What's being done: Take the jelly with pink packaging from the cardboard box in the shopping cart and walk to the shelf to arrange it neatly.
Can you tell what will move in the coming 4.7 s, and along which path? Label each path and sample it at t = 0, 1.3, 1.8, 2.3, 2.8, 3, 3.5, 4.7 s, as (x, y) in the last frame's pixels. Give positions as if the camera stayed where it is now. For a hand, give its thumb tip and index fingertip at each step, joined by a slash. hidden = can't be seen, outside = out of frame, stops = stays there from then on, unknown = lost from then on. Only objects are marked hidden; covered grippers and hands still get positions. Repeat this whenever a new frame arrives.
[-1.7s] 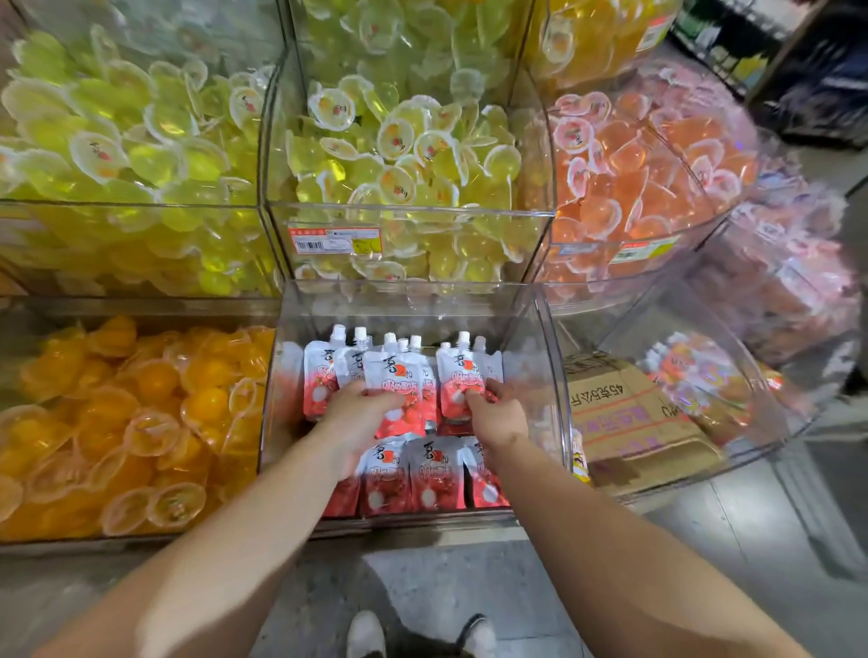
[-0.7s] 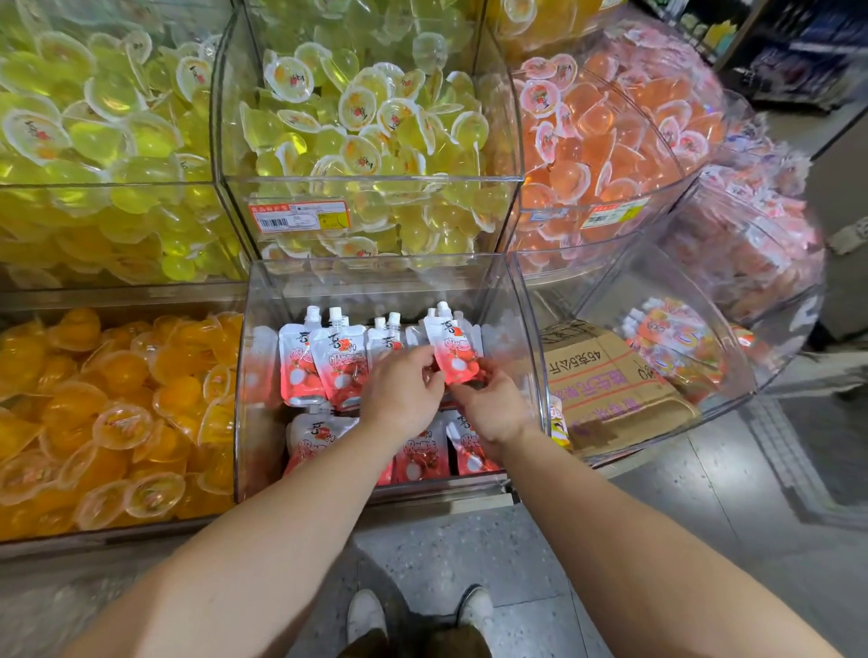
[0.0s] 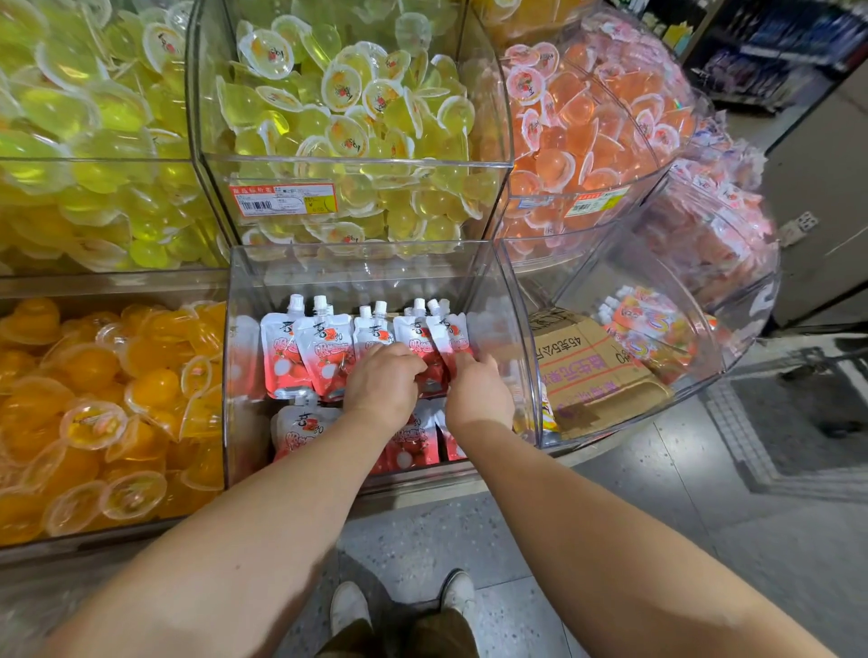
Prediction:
left hand: (410, 370)/(425, 355) (630, 336)/(607, 291) outside outside outside outside outside outside
right hand: (473, 386)/(460, 364) (684, 337)/(682, 307) outside outside outside outside outside outside

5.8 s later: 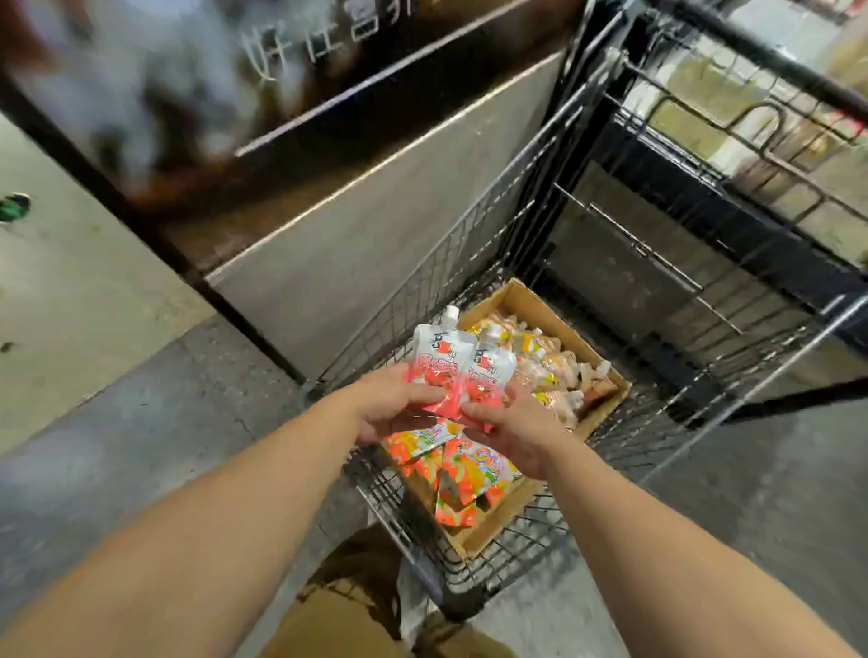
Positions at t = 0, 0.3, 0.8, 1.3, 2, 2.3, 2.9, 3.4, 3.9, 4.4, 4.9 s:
pink and white jelly pouch: (439, 365) (185, 493) hidden hidden hidden hidden hidden hidden hidden hidden hidden
pink and white jelly pouch: (484, 381) (329, 379) hidden hidden hidden hidden hidden outside outside outside outside
left hand: (448, 402)/(455, 389) (247, 525)/(255, 487) unknown
right hand: (460, 417)/(466, 390) (276, 513)/(275, 464) unknown

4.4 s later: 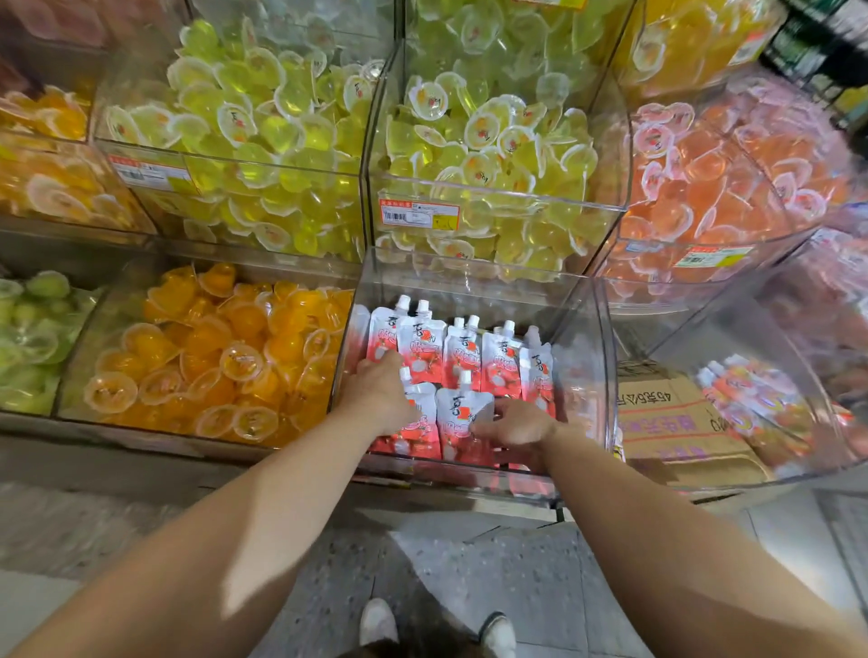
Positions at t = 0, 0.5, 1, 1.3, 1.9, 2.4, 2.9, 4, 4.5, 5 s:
left hand: (413, 413)/(398, 358) (396, 387)/(410, 368) (416, 350)/(420, 326) (698, 355)/(676, 322) outside outside outside outside outside outside
right hand: (470, 432)/(475, 436) (470, 431)/(480, 434) (504, 389)/(511, 399) (738, 370)/(729, 355) outside outside outside outside outside outside

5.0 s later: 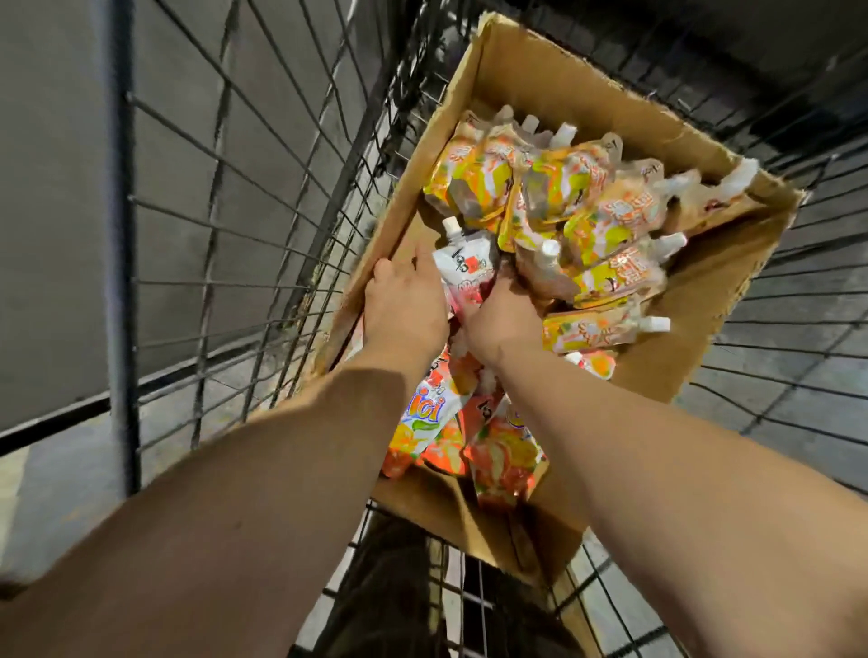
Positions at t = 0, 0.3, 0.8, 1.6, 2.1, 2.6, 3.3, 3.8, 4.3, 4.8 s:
pink and white jelly pouch: (423, 292) (430, 296) (406, 386) hidden outside outside outside outside outside outside
pink and white jelly pouch: (467, 273) (472, 274) (519, 351) hidden outside outside outside outside outside outside
left hand: (427, 298)/(419, 253) (443, 309)/(430, 307) (446, 393)/(446, 365) unknown
right hand: (469, 296)/(494, 275) (451, 291)/(469, 298) (506, 355)/(490, 349) unknown

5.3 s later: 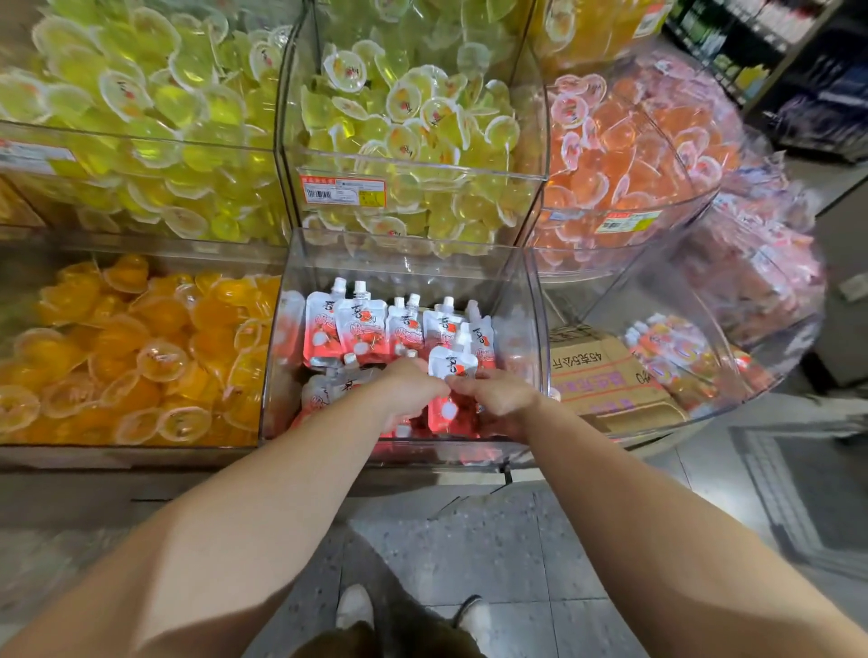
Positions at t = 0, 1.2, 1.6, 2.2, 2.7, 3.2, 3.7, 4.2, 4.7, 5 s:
pink and white jelly pouch: (486, 418) (473, 398) (471, 398) (466, 399) (479, 408) (477, 406) (480, 406) (490, 406) hidden hidden
left hand: (447, 386)/(439, 382) (432, 395)/(433, 371) (431, 400)/(429, 364) (422, 386)/(432, 366) (421, 384)/(426, 371) (425, 387)/(425, 369) (428, 395)/(432, 367) (425, 323)/(429, 311) (707, 364)/(685, 340) outside
right hand: (446, 380)/(450, 389) (467, 399)/(477, 392) (463, 403)/(477, 397) (471, 388)/(469, 370) (481, 365)/(469, 345) (462, 388)/(469, 361) (479, 403)/(463, 375) (491, 350)/(486, 335) (764, 391)/(754, 375) outside

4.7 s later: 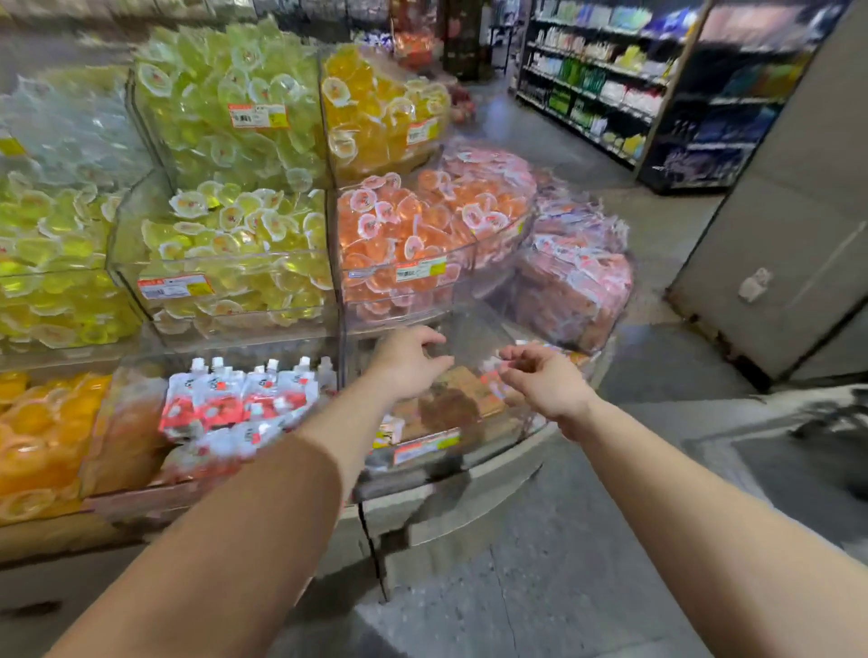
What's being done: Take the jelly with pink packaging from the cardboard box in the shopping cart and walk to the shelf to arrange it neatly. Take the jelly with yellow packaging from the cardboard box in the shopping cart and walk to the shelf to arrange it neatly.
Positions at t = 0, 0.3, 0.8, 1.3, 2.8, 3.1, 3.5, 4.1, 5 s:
left hand: (455, 360)/(446, 346) (649, 394)/(636, 360) outside outside outside outside outside outside outside
right hand: (496, 371)/(496, 361) (673, 402)/(675, 378) outside outside outside outside outside outside outside

